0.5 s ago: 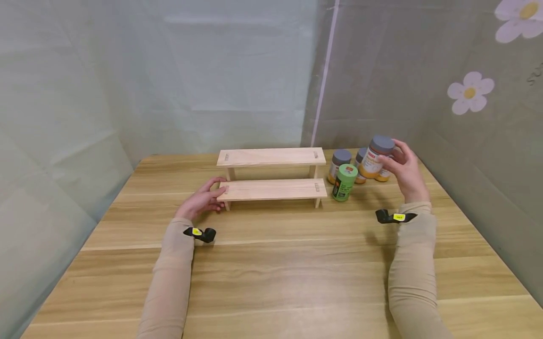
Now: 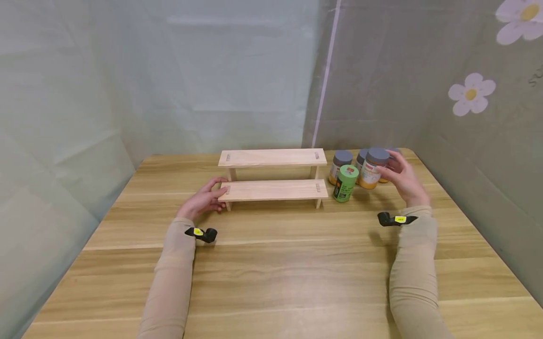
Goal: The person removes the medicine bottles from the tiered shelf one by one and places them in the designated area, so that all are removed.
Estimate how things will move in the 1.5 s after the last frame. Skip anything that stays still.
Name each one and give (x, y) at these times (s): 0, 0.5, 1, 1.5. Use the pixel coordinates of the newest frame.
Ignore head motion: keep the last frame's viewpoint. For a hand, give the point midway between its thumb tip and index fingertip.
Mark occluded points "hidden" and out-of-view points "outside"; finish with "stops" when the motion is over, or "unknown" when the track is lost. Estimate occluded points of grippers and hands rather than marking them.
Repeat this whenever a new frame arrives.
gray-capped medicine bottle with orange and white label: (372, 169) (373, 178) (373, 182) (371, 184)
right hand: (372, 160) (370, 170) (370, 174) (369, 177)

